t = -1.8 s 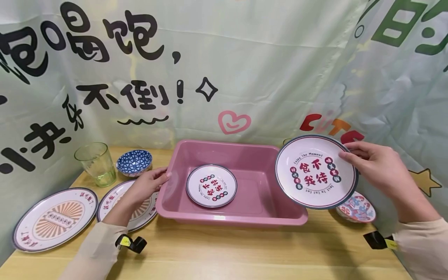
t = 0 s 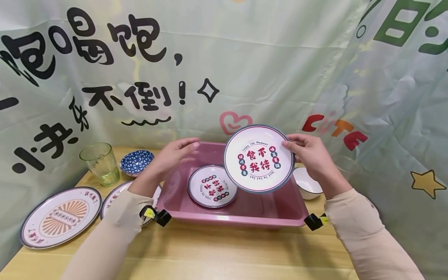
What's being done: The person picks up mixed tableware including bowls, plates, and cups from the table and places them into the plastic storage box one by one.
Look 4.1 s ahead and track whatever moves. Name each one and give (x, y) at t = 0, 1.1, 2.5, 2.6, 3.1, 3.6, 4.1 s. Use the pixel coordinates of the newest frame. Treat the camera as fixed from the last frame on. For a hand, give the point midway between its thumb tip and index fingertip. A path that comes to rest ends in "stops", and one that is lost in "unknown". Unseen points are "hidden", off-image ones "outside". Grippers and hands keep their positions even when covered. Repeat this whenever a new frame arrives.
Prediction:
white plate with red Chinese characters: (259, 159) (234, 154) (221, 161) (220, 163) (220, 168) (218, 174) (217, 177)
left hand: (202, 142) (215, 143) (204, 150) (203, 150) (203, 154) (201, 158) (198, 164)
right hand: (286, 140) (261, 139) (244, 152) (243, 154) (242, 161) (241, 168) (240, 172)

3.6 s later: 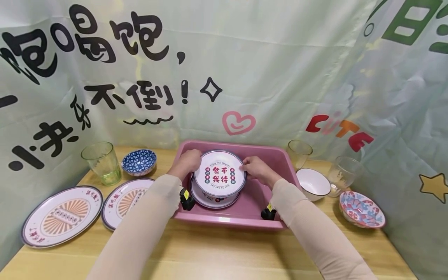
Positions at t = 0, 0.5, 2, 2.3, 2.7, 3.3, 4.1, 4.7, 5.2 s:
white plate with red Chinese characters: (220, 174) (219, 177) (216, 184) stops
left hand: (203, 159) (200, 164) (198, 170) (198, 171) (198, 171) (198, 171) (203, 170) (208, 166) (205, 156)
right hand: (243, 169) (242, 173) (241, 179) (241, 178) (241, 179) (240, 179) (241, 176) (250, 164) (263, 161)

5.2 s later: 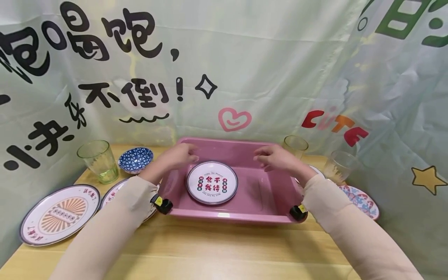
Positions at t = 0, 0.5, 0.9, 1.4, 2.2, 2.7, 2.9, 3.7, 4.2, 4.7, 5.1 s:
white plate with orange sunburst: (115, 194) (115, 194) (115, 194) (115, 194) (115, 194) (115, 194) (115, 194) (115, 194) (132, 199) (136, 201) (136, 201)
left hand: (201, 154) (185, 149) (170, 151) (156, 157) (137, 163) (129, 168) (128, 171) (127, 179) (126, 184) (123, 189) (123, 190)
right hand: (258, 157) (272, 158) (286, 160) (293, 166) (296, 179) (297, 180) stops

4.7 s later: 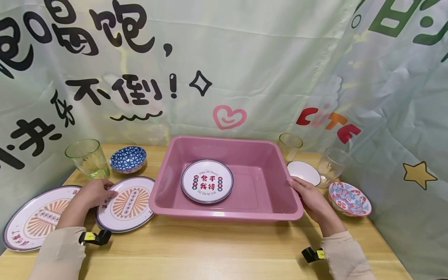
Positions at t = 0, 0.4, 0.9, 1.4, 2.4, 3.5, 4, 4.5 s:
white plate with orange sunburst: (130, 203) (131, 203) (130, 202) (128, 202) (124, 186) (116, 163) (124, 159) (139, 159)
left hand: (115, 190) (115, 190) (114, 188) (116, 186) (106, 168) (89, 153) (95, 150) (113, 149)

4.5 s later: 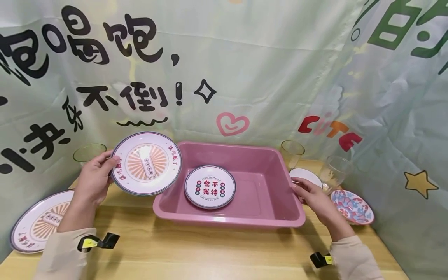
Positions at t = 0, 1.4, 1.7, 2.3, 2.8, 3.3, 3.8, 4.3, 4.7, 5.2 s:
white plate with orange sunburst: (146, 163) (176, 160) (182, 158) (197, 153) (204, 150) (211, 149) (214, 153) (213, 159) (214, 163) (213, 167)
left hand: (121, 153) (157, 145) (164, 142) (178, 137) (186, 135) (194, 136) (198, 139) (196, 145) (196, 150) (196, 152)
right hand: (296, 182) (256, 157) (248, 156) (237, 150) (236, 148) (238, 147) (239, 151) (238, 156) (238, 161) (237, 166)

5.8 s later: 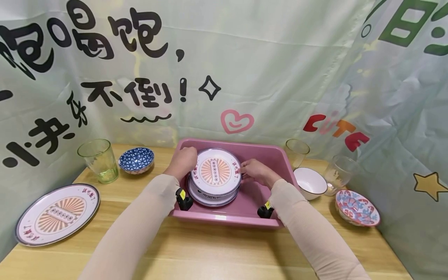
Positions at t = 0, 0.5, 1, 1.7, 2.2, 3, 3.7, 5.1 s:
white plate with orange sunburst: (216, 172) (216, 175) (216, 178) (216, 180) (215, 182) stops
left hand: (196, 158) (197, 162) (197, 166) (197, 167) (198, 168) (197, 170) (200, 170) (185, 151)
right hand: (241, 173) (242, 175) (242, 177) (241, 178) (240, 178) (240, 180) (244, 171) (273, 161)

